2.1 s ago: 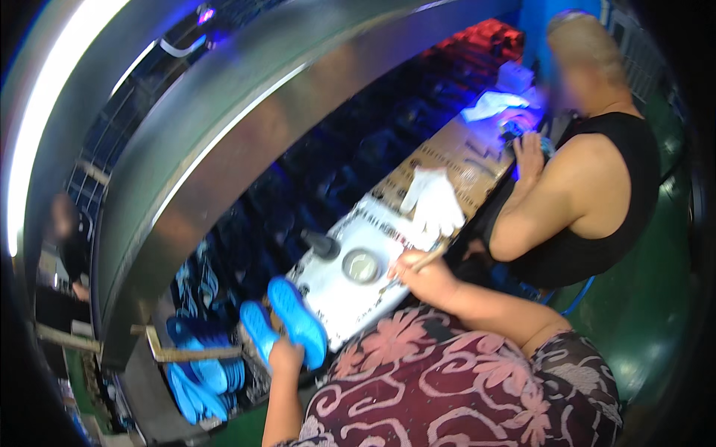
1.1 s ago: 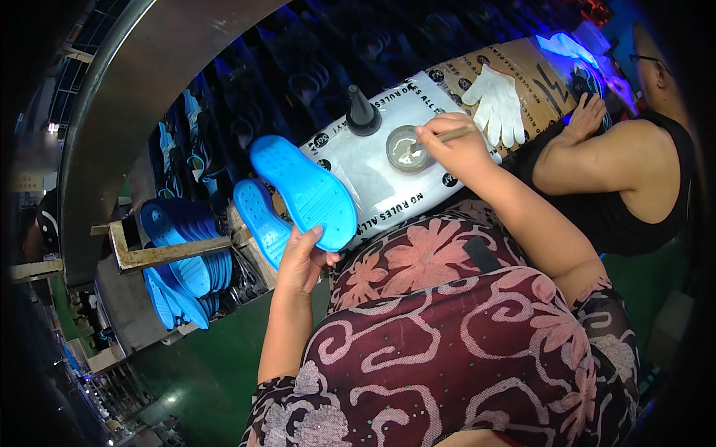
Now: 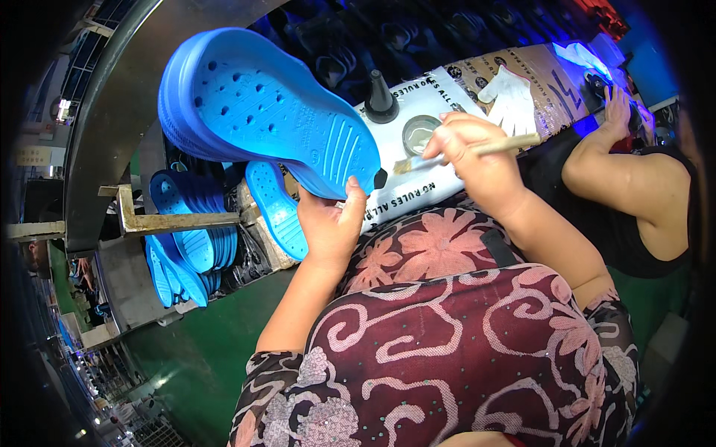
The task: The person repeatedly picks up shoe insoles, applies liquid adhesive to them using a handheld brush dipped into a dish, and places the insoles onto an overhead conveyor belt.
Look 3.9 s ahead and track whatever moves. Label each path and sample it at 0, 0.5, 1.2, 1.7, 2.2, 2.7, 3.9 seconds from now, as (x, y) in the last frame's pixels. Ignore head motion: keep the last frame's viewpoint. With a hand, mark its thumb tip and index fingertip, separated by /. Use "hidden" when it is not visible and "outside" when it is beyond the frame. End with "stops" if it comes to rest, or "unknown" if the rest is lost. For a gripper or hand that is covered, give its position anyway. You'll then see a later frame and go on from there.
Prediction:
wooden-handled glue brush: (470, 151) (463, 165) (446, 182) (451, 181) (496, 163) (549, 160) (505, 154)
blue shoe sole: (280, 115) (275, 116) (267, 122) (263, 128) (240, 111) hidden hidden
blue shoe sole: (279, 209) (279, 209) (279, 209) (279, 209) (279, 209) hidden (265, 177)
left hand: (356, 181)/(334, 163) (359, 184)/(334, 164) (363, 185)/(335, 166) (369, 188)/(342, 171) (357, 175)/(332, 153) outside (263, 212)/(271, 215)
right hand: (433, 140)/(434, 156) (418, 155)/(426, 169) (395, 181)/(413, 185) (402, 175)/(417, 181) (459, 145)/(461, 162) (542, 138)/(525, 155) (491, 135)/(480, 156)

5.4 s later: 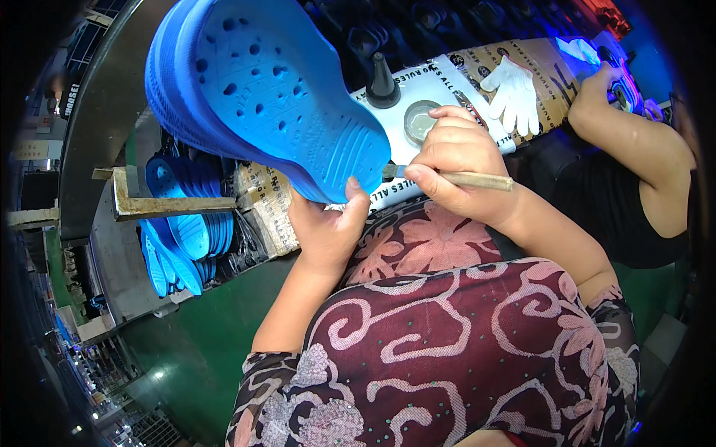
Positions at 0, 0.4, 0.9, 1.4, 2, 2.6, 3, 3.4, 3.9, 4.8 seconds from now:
wooden-handled glue brush: (453, 178) (458, 176) (456, 177) (536, 154) (562, 162) (408, 117) (232, 199) (216, 211) (222, 212) (322, 195)
blue shoe sole: (280, 106) (277, 108) (272, 125) (379, 55) hidden hidden hidden hidden hidden hidden
stack of blue shoe soles: (190, 210) (190, 210) (190, 210) (190, 210) (190, 210) (190, 210) (190, 210) (173, 220) (189, 214) (299, 201)
stack of blue shoe soles: (177, 261) (177, 261) (177, 261) (177, 261) (177, 261) (177, 261) (177, 261) (171, 246) (169, 244) (259, 266)
left hand: (351, 181)/(328, 158) (361, 179)/(338, 162) (360, 185)/(343, 158) (381, 180)/(355, 108) unknown
right hand: (413, 171)/(424, 172) (414, 170)/(429, 175) (413, 173)/(427, 173) (506, 131)/(505, 148) (546, 139)/(537, 154) (389, 95)/(392, 128) (230, 219)/(217, 201) (206, 226)/(228, 193) (212, 227)/(235, 191) (314, 219)/(336, 189)

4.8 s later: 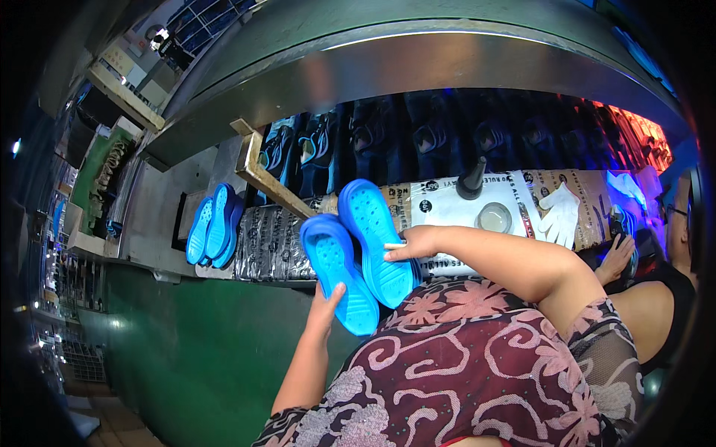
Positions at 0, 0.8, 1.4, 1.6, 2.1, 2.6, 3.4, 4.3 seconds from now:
wooden-handled glue brush: (395, 246) (529, 212) (526, 218) (512, 214) (529, 218) (542, 214) (511, 237) (505, 245)
stack of blue shoe soles: (379, 242) (393, 217) stops
stack of blue shoe soles: (339, 275) (376, 209) stops
blue shoe sole: hidden (387, 210) (369, 211) (388, 235) (398, 192) (406, 167) stops
left hand: (342, 284)/(333, 272) (342, 255)/(333, 243) (356, 237)/(359, 222) (386, 269)/(384, 248) (418, 242)/(400, 215) (428, 230)/(409, 204) (436, 231)/(415, 197) (442, 235)/(428, 206)
right hand: (386, 261)/(404, 247) (538, 188)/(515, 186) (514, 211)/(510, 219) (500, 208)/(502, 218) (519, 205)/(511, 214) (538, 197)/(524, 203) (488, 225)/(490, 232) (477, 237)/(482, 241)

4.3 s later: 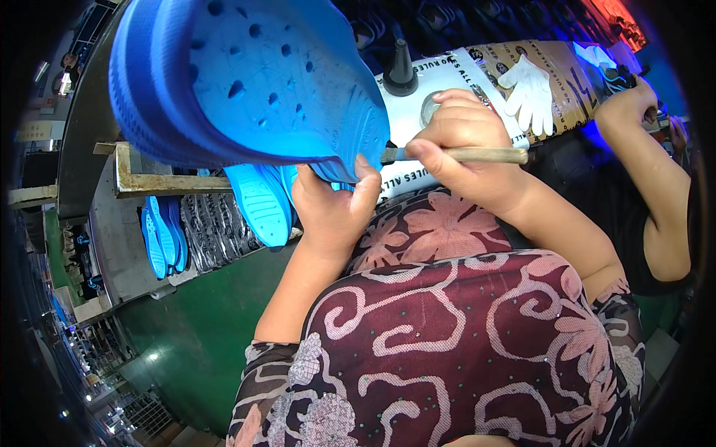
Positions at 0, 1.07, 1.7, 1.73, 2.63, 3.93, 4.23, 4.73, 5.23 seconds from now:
wooden-handled glue brush: (459, 154) (543, 120) (559, 148) (558, 149) (514, 137) (482, 152) (485, 150) (478, 164) (518, 157)
blue shoe sole: (263, 89) outside hidden hidden hidden hidden hidden hidden hidden
blue shoe sole: (260, 199) (260, 199) (260, 199) (260, 199) (260, 199) (290, 85) (287, 82) (272, 93) (379, 123)
left hand: (365, 160)/(325, 132) (350, 149)/(318, 85) unknown
right hand: (411, 153)/(422, 156) (496, 115)/(494, 134) (548, 128)/(534, 142) (546, 129)/(533, 142) (496, 120)/(489, 138) (433, 140)/(447, 152) (436, 142)/(448, 151) (434, 147)/(451, 159) (449, 130)/(465, 146)

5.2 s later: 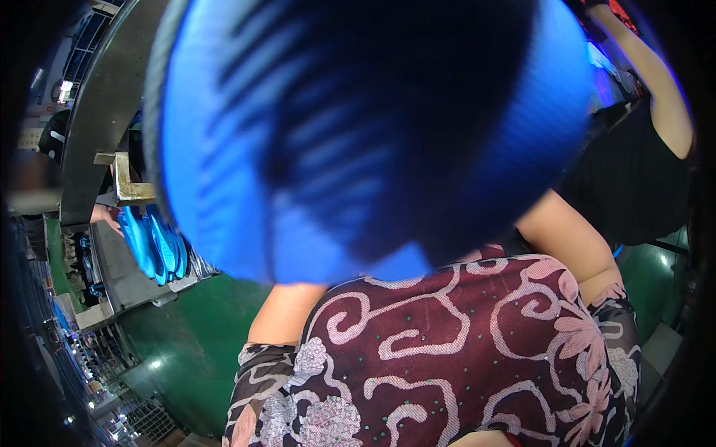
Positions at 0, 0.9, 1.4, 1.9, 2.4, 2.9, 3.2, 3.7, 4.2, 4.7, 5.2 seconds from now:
wooden-handled glue brush: (503, 160) (552, 150) (511, 142) (495, 142) (500, 121) (460, 168) (466, 167) (465, 173) (476, 168) (469, 173) (515, 165)
blue shoe sole: (288, 137) (288, 137) (288, 137) (280, 165) (264, 146) (264, 91) (270, 92) (261, 98) (241, 113) (237, 125) (214, 100)
right hand: (429, 137)/(447, 152) (535, 130)/(525, 149) (492, 128)/(484, 148) (477, 121)/(471, 143) (478, 96)/(467, 127) (412, 160)/(427, 167) (416, 158)/(429, 165) (418, 171)/(432, 172) (427, 167)/(439, 173) (430, 164)/(437, 167) (478, 145)/(480, 161)

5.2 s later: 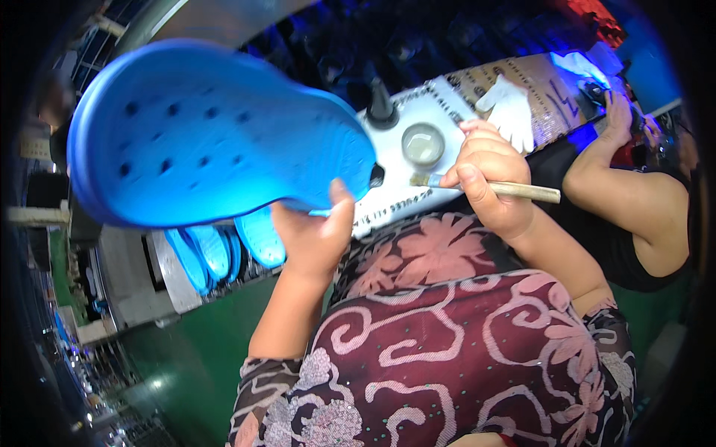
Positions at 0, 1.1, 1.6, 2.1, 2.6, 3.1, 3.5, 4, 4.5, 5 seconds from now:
wooden-handled glue brush: (490, 187) (526, 170) (498, 141) (445, 136) (447, 138) (488, 128) (446, 185) (440, 184) (450, 187) (461, 181)
blue shoe sole: (261, 237) (261, 237) (261, 237) (252, 204) (261, 205) (272, 146) (268, 135) (272, 134) (281, 132) (320, 146)
left hand: (337, 185)/(300, 158) (330, 163)/(322, 140) (264, 217)/(245, 207) (248, 244)/(234, 238) (247, 245)/(253, 235) (321, 201)/(301, 181) (345, 204)/(317, 176) (349, 203)/(323, 181) (354, 201)/(335, 182) (355, 203)/(346, 183)
right hand: (454, 172)/(458, 186) (513, 151)/(499, 167) (481, 125)/(471, 142) (428, 134)/(433, 142) (430, 134)/(437, 144) (482, 105)/(464, 124) (401, 178)/(411, 186) (399, 174)/(413, 182) (404, 185)/(420, 187) (402, 179)/(423, 188)

